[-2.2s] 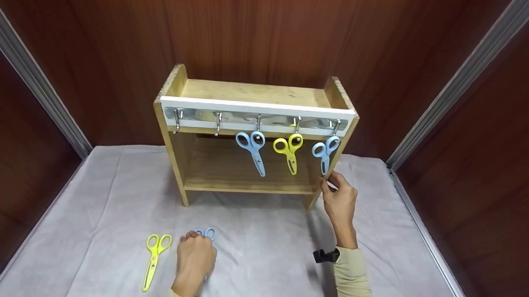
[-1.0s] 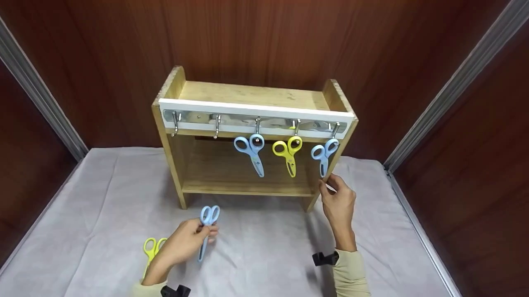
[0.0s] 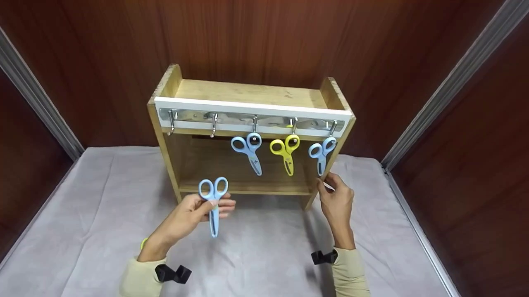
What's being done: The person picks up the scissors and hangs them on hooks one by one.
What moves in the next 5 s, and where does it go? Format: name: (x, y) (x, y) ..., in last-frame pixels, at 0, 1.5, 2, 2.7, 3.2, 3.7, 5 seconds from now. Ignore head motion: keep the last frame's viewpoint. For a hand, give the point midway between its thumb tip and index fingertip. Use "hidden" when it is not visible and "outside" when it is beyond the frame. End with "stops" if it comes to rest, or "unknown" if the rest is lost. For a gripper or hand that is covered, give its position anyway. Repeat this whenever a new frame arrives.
large light blue scissors: (213, 202) (206, 157) (205, 156) (212, 149) stops
left hand: (230, 196) (223, 150) (222, 149) (208, 156) (191, 178) (180, 195) (163, 238)

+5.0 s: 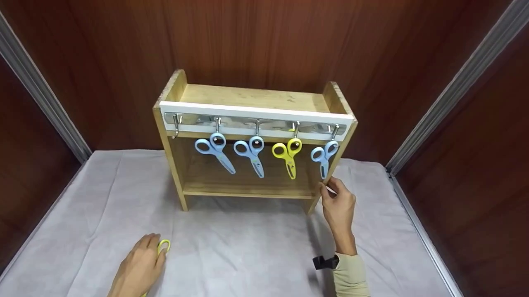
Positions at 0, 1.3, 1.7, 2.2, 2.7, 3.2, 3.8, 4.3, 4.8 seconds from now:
large yellow scissors: (155, 260) (158, 257) (157, 249) (153, 238) (170, 227) (181, 220) (182, 204) (183, 188) (179, 171)
left hand: (167, 240) (160, 246) (157, 243) (157, 241) (176, 224) (188, 210) (190, 194) (192, 179) (187, 161)

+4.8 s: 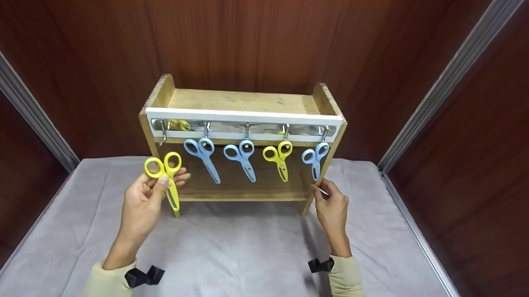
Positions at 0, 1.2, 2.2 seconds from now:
large yellow scissors: (168, 178) (161, 165) (167, 157)
left hand: (176, 168) (169, 154) (165, 174)

